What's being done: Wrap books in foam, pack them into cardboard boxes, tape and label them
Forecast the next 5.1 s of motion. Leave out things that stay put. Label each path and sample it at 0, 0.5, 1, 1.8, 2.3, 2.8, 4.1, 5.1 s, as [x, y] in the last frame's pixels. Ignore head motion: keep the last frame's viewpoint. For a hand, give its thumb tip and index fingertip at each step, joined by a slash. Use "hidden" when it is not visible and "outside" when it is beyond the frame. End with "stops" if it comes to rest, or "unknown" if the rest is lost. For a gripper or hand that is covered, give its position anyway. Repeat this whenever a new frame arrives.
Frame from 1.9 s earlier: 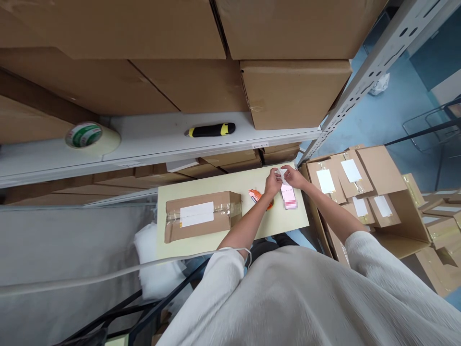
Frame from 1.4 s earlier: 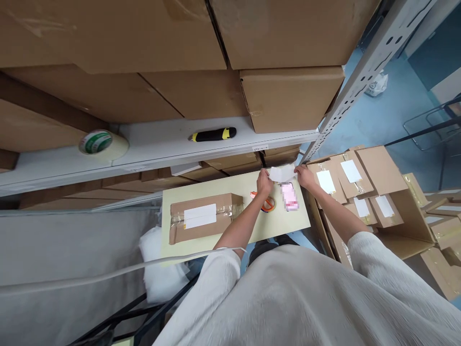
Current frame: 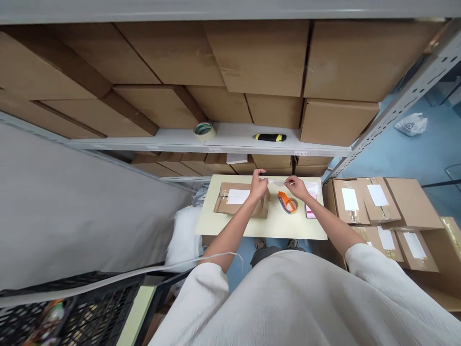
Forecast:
small taped cardboard box: [241, 200] [241, 200] [241, 200] [241, 200] [241, 200] [241, 204] [377, 258] [441, 276]
white adhesive label: [276, 180] [246, 189] [240, 199] [238, 200] [241, 200] [240, 200] [381, 254] [444, 274]
left hand: [266, 182]/[265, 172] [231, 187]/[231, 184] [228, 197]/[229, 188] [228, 207]/[237, 202] [228, 207]/[235, 195] [225, 208]/[224, 194] [350, 249]/[356, 227] [404, 249]/[423, 245]
right hand: [286, 183]/[286, 183] [254, 188]/[259, 188] [251, 197]/[252, 190] [243, 204]/[244, 199] [245, 210]/[248, 201] [259, 206]/[266, 196] [403, 286]/[408, 272] [450, 313]/[460, 311]

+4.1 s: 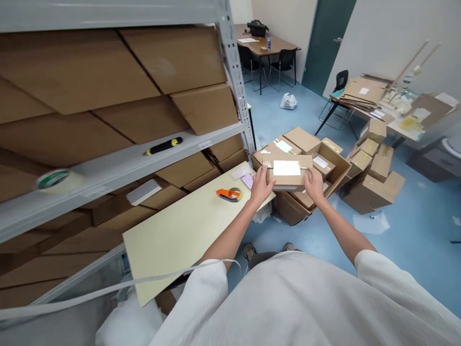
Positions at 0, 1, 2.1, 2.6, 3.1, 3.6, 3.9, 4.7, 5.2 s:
small taped cardboard box: [287, 172] [322, 165] [324, 169] [316, 164] [310, 162] [310, 163] [311, 161] stops
white adhesive label: [287, 168] [323, 161] [324, 164] [317, 161] stops
left hand: [273, 180]/[268, 165] [306, 162]/[311, 154] [312, 157]/[322, 151] [307, 168]/[313, 164] [298, 169]/[305, 167] [299, 171]/[307, 168] [301, 170]/[306, 166] [271, 191]/[270, 182] [226, 216]/[225, 207]
right hand: [306, 175]/[306, 168] [335, 174]/[338, 170] [332, 174]/[339, 177] [318, 177]/[319, 179] unknown

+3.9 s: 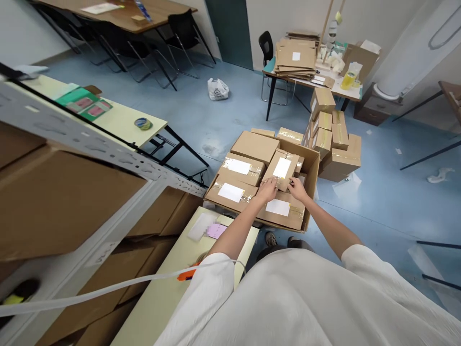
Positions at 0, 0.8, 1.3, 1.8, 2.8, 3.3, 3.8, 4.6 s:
orange and blue tape dispenser: [189, 273] [189, 273] [189, 273] [200, 271] outside outside outside outside
left hand: [275, 189]/[279, 179] [254, 239]/[248, 226] [213, 307]/[205, 293] [184, 342]/[183, 323] outside outside outside outside
right hand: [288, 186]/[287, 179] [262, 218]/[255, 215] [220, 267]/[215, 263] [205, 274]/[206, 269] outside outside outside unknown

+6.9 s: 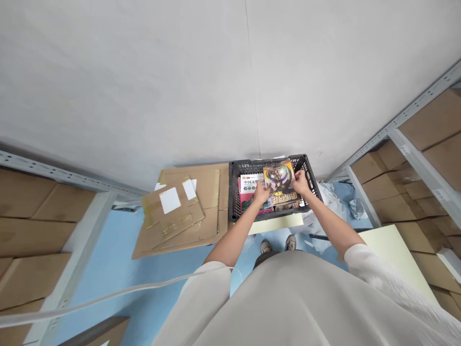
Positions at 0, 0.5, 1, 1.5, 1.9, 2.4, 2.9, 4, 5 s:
book with orange and purple fantasy cover: [280, 183] [317, 177] [377, 233] [388, 270] [389, 268] [389, 268] [392, 273] [386, 273] [376, 252]
left hand: [272, 187]/[266, 181] [302, 177]/[298, 170] [365, 227]/[361, 216] [379, 267]/[378, 256] [377, 260]/[380, 253] [375, 257]/[387, 261] [378, 263]/[387, 264] [367, 269]/[375, 267] unknown
right hand: [291, 179]/[296, 175] [336, 181]/[344, 177] [399, 247]/[403, 244] [407, 289]/[407, 287] [402, 286]/[399, 280] [382, 285]/[387, 276] [384, 284]/[388, 277] [391, 286]/[392, 288] [382, 273]/[380, 271]

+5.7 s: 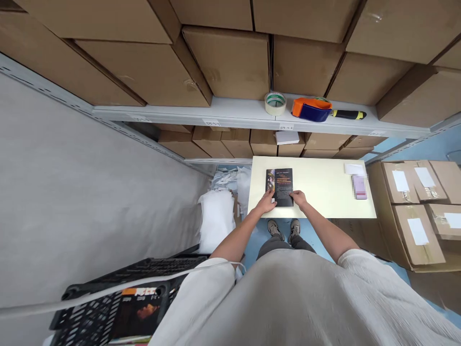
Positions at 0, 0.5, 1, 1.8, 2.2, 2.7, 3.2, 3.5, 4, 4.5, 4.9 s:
black and yellow utility knife: [349, 114] [349, 114] [349, 114] [349, 114] [349, 114] [349, 114] [353, 115] [359, 164] [346, 191] [350, 197] [350, 197]
book with orange and purple fantasy cover: [279, 187] [279, 179] [269, 181] [264, 173] stops
left hand: [277, 203]/[275, 191] [275, 180]/[275, 176] [264, 196]/[264, 185] [261, 197]/[263, 185] [271, 195]/[275, 187] [291, 198]/[293, 192] [299, 204]/[301, 197] [303, 203]/[307, 197] [304, 209]/[306, 205] [300, 203]/[304, 197] [291, 201]/[295, 195]
right hand: [289, 193]/[291, 193] [283, 185]/[280, 186] [278, 205]/[274, 197] [274, 200]/[271, 190] [314, 170]/[310, 164] [347, 123]/[347, 113] [353, 121]/[351, 114] [355, 168]/[356, 164] [343, 196]/[343, 194] [344, 166]/[342, 162] [321, 117]/[321, 107]

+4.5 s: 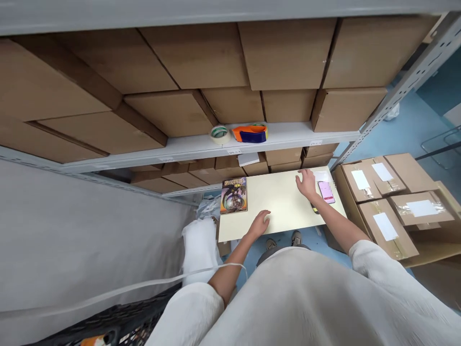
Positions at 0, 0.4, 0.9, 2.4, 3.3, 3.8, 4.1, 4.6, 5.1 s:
orange and blue tape dispenser: [250, 134] [249, 135] [251, 140] [302, 195] [290, 213] hidden hidden hidden hidden
white foam sheet: [200, 250] [200, 250] [200, 250] [200, 250] [200, 250] [200, 250] [200, 250] [200, 250] [190, 252]
left hand: [267, 219]/[271, 213] [256, 219]/[260, 213] [250, 223]/[255, 217] [267, 230]/[270, 223] [211, 270]/[210, 258] [199, 250]/[198, 243] [204, 239]/[201, 234] [214, 237]/[211, 235] [208, 238]/[206, 235]
right hand: [297, 176]/[297, 172] [257, 139]/[257, 130] [262, 149]/[261, 145] [294, 199]/[294, 199] [214, 240]/[215, 239] [196, 230]/[197, 230] [201, 223]/[201, 223] [208, 224]/[207, 222] [200, 221]/[198, 224]

